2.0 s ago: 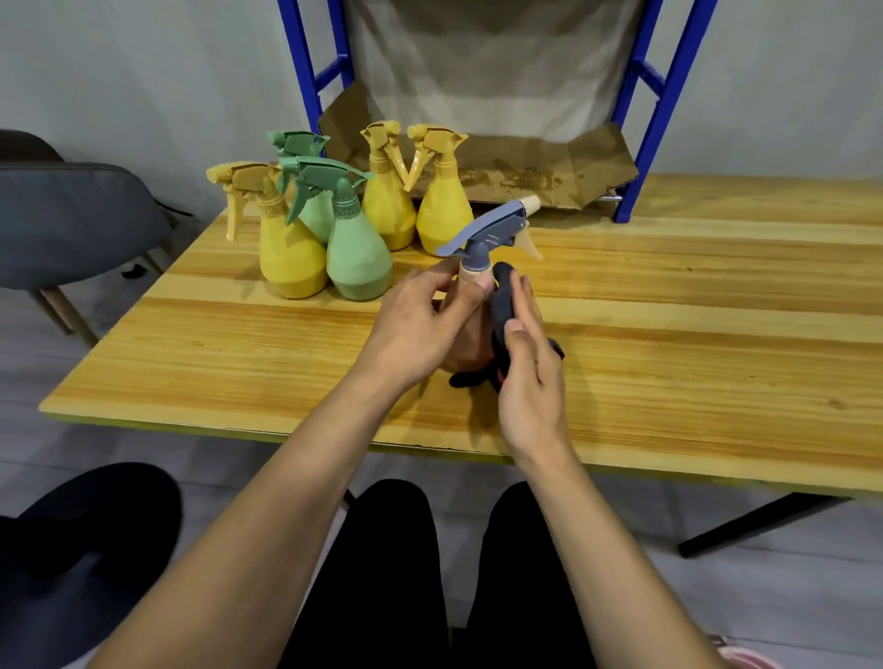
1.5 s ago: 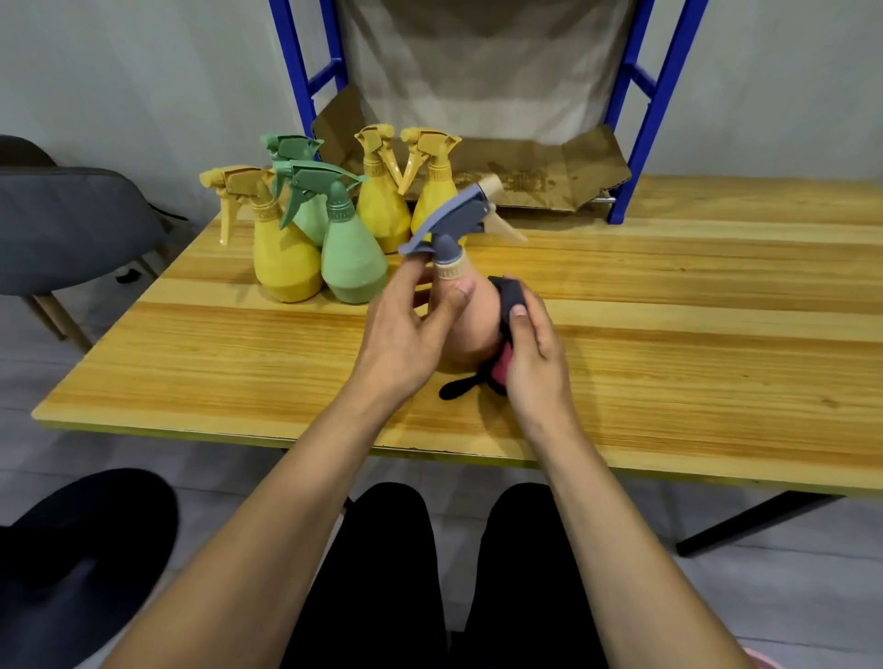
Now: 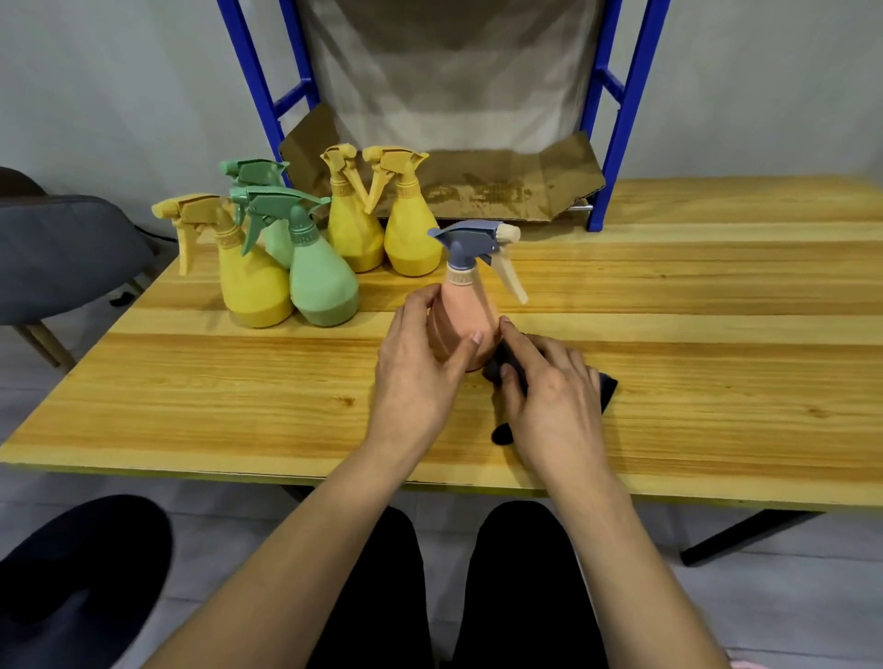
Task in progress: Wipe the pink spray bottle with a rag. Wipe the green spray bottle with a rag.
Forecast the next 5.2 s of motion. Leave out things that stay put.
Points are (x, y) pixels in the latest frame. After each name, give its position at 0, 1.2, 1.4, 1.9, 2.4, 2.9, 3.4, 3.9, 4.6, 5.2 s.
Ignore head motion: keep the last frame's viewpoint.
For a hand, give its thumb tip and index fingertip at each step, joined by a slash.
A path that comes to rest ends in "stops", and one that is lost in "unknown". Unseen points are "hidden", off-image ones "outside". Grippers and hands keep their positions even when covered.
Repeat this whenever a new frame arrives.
pink spray bottle: (464, 306) (580, 217) (562, 213) stops
dark gray and pink rag: (513, 379) (578, 309) (556, 316) (482, 325) (475, 326) (493, 332) (419, 180) (386, 234) (428, 189) (455, 214)
green spray bottle: (319, 270) (319, 270) (319, 270) (319, 270) (324, 257) (416, 306) (425, 308) (417, 316) (423, 310) (425, 311)
left hand: (480, 333)/(443, 286) (553, 273)/(540, 228) (529, 290)/(529, 256) (343, 297)/(321, 268) (348, 262)/(302, 245) (424, 310)/(396, 268) (441, 314)/(407, 283) (435, 312)/(405, 284) (430, 317)/(410, 279) (416, 316)/(414, 271)
right hand: (510, 367)/(511, 318) (577, 296)/(599, 269) (552, 306)/(563, 285) (479, 318)/(489, 294) (471, 330)/(483, 297) (494, 329)/(494, 301) (409, 201)/(393, 136) (361, 258)/(355, 193) (388, 180)/(396, 189) (453, 178)/(458, 200)

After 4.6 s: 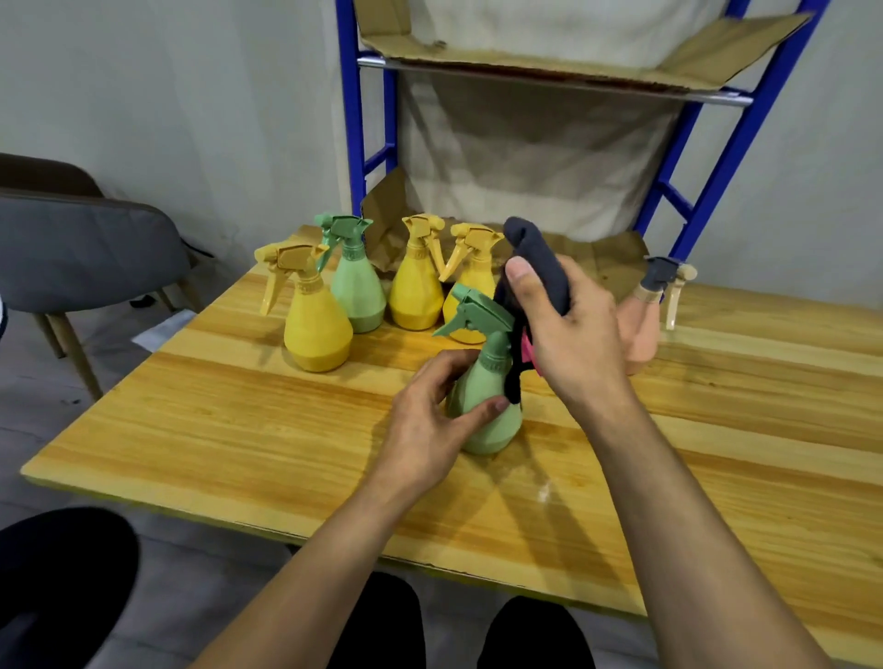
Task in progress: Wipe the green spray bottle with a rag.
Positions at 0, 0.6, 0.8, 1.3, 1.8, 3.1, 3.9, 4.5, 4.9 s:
dark gray and pink rag: (535, 283) (549, 306) (577, 327) (582, 311) (544, 315) (548, 346) (568, 349) (544, 344) (553, 358)
green spray bottle: (488, 386) (490, 387) (489, 385) (492, 392) (479, 391) (477, 397) (481, 409) (491, 415) (496, 417)
left hand: (501, 397)/(485, 356) (487, 394)/(488, 347) (478, 378)/(478, 321) (496, 332)/(496, 298) (484, 330)/(489, 304) (476, 336)/(482, 309) (487, 342)/(490, 318) (491, 347)/(494, 322) (500, 354)/(504, 324)
right hand: (502, 270)/(500, 276) (556, 275)/(553, 293) (597, 291)/(596, 297) (599, 286)/(598, 273) (524, 324)/(539, 280) (527, 348)/(532, 325) (555, 354)/(584, 314) (535, 346)/(553, 307) (542, 361)/(562, 323)

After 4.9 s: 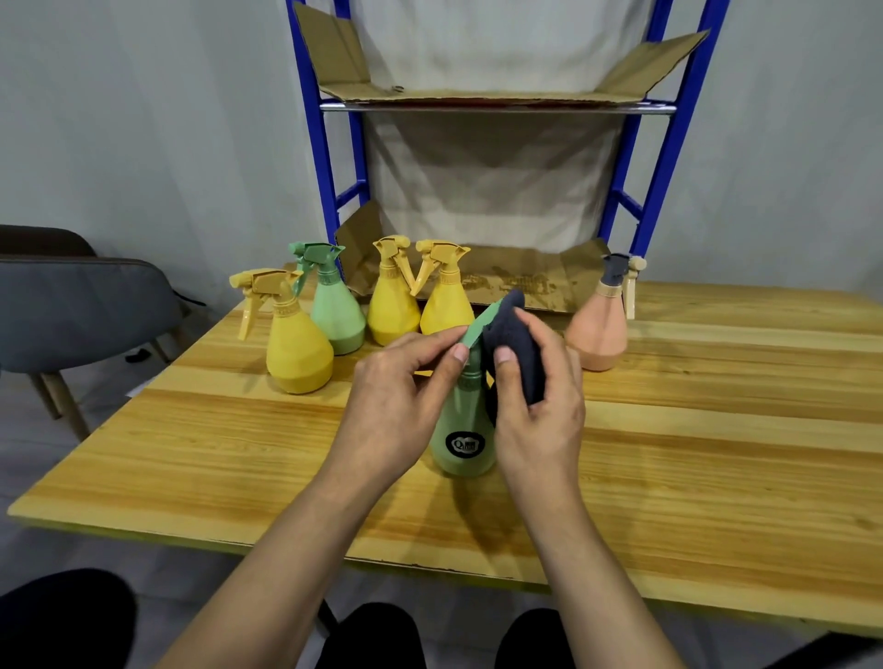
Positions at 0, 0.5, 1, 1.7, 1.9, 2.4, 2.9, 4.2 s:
dark gray and pink rag: (513, 348) (524, 363) (536, 373) (505, 419) (504, 442) (497, 443) (499, 481) (503, 472)
left hand: (461, 347)/(464, 321) (460, 344)/(466, 319) (451, 346)/(462, 322) (451, 348)/(460, 330) (450, 348)/(458, 329) (452, 347)/(460, 329) (450, 345)/(455, 326) (444, 343)/(452, 339)
right hand: (503, 352)/(518, 314) (507, 368)/(526, 330) (523, 377)/(530, 352) (493, 420)/(506, 381) (497, 438)/(508, 401) (488, 433)/(506, 398) (501, 473)/(510, 460) (499, 466)/(501, 459)

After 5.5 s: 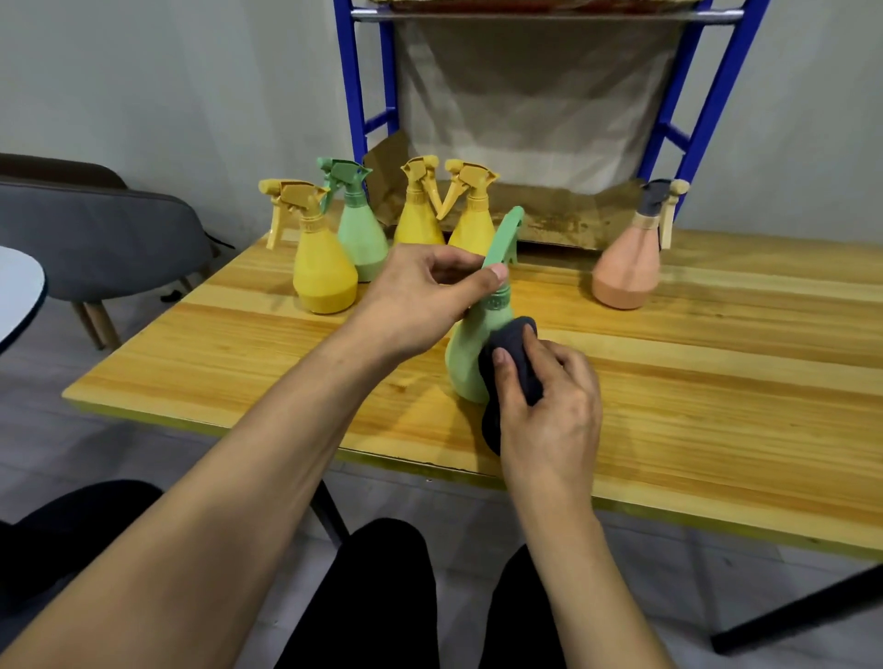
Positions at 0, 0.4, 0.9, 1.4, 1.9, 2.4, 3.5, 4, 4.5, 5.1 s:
dark gray and pink rag: (508, 366) (497, 339) (505, 358) (510, 404) (508, 357) (517, 338) (529, 383) (524, 380) (512, 398) (523, 394)
green spray bottle: (477, 331) (468, 339) (475, 338) (490, 335) (476, 341) (487, 341) (499, 341) (495, 340) (487, 335) (467, 330)
left hand: (502, 266)/(489, 264) (510, 268)/(492, 268) (513, 268)/(497, 273) (513, 268)/(496, 275) (532, 273)/(501, 287) (521, 274)/(516, 285) (485, 259)/(515, 277) (477, 257)/(511, 273) (462, 249)/(493, 269) (424, 258)/(446, 272)
right hand: (501, 357)/(527, 330) (495, 331)/(526, 301) (497, 346)/(529, 319) (504, 400)/(526, 393) (502, 350)/(534, 319) (524, 338)/(542, 303) (545, 365)/(539, 340) (534, 351)/(532, 327) (518, 385)/(529, 360) (533, 375)/(528, 362)

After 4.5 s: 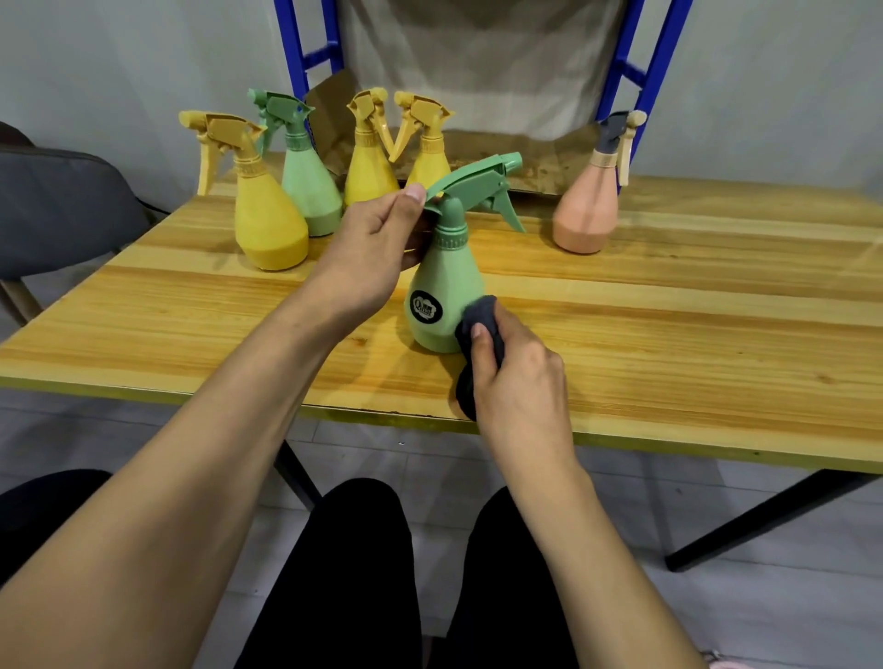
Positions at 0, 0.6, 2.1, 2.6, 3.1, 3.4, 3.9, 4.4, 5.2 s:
dark gray and pink rag: (476, 342) (487, 338) (457, 318) (446, 288) (449, 292) (449, 280) (433, 291) (424, 344) (462, 294)
green spray bottle: (447, 277) (426, 274) (425, 273) (416, 271) (411, 271) (411, 271) (403, 274) (424, 266) (423, 276)
left hand: (416, 184)/(450, 205) (376, 196)/(401, 213) (407, 278)/(403, 227) (425, 203)/(423, 213) (403, 197)/(411, 223) (400, 196)/(408, 224) (404, 200)/(406, 243) (407, 200)/(403, 238) (400, 206)/(411, 233)
right hand: (481, 328)/(492, 303) (496, 317)/(491, 305) (464, 285)/(465, 261) (442, 256)/(450, 226) (456, 262)/(454, 240) (455, 240)/(444, 224) (427, 289)/(448, 249) (414, 352)/(416, 317) (479, 251)/(470, 229)

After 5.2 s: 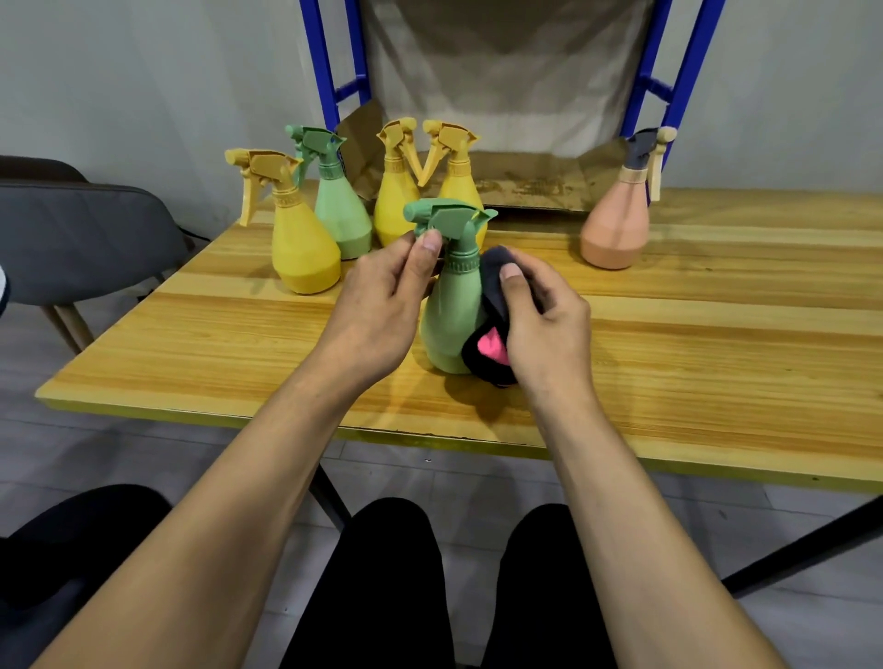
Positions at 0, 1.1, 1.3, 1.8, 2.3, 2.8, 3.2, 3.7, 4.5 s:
dark gray and pink rag: (494, 314) (492, 332) (481, 316) (489, 346) (489, 338) (477, 337) (510, 350) (505, 354) (490, 345)
green spray bottle: (455, 298) (455, 299) (448, 297) (443, 290) (443, 290) (436, 272) (477, 261) (465, 275) (454, 307)
left hand: (434, 232)/(443, 256) (434, 231)/(434, 261) (435, 232)/(432, 259) (405, 225)/(423, 226) (452, 309)/(426, 280) (445, 254)/(424, 257) (468, 223)/(452, 218) (457, 244)/(445, 241) (456, 289)/(456, 257)
right hand: (510, 271)/(502, 251) (507, 285)/(493, 262) (499, 280)/(488, 254) (502, 313)/(493, 294) (496, 323)/(493, 296) (486, 319)/(484, 280) (535, 288)/(505, 293) (532, 286)/(503, 308) (496, 296)/(478, 273)

